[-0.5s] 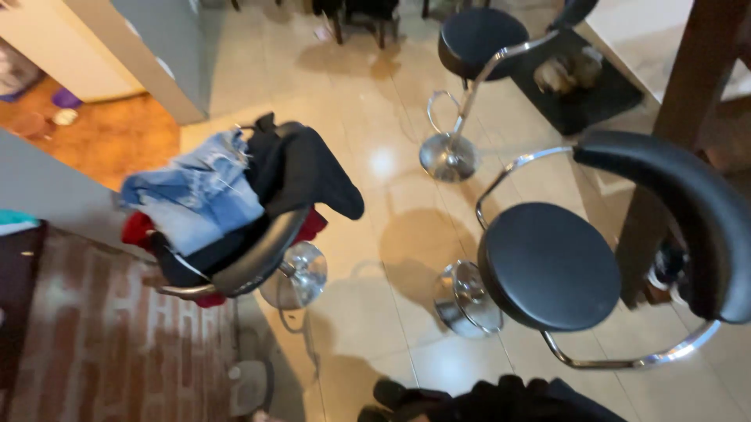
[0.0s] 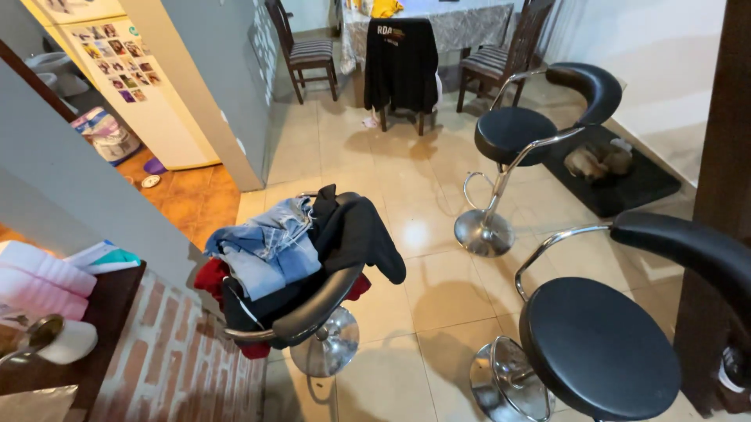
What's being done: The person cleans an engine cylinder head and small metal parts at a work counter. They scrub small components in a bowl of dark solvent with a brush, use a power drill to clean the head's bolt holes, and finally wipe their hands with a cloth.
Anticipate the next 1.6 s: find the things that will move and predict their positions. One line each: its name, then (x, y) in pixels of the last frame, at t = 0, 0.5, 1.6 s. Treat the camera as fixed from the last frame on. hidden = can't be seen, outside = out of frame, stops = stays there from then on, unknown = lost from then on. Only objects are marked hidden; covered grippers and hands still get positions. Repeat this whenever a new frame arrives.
dirty light-colored cloth: hidden (340, 397) (362, 287)

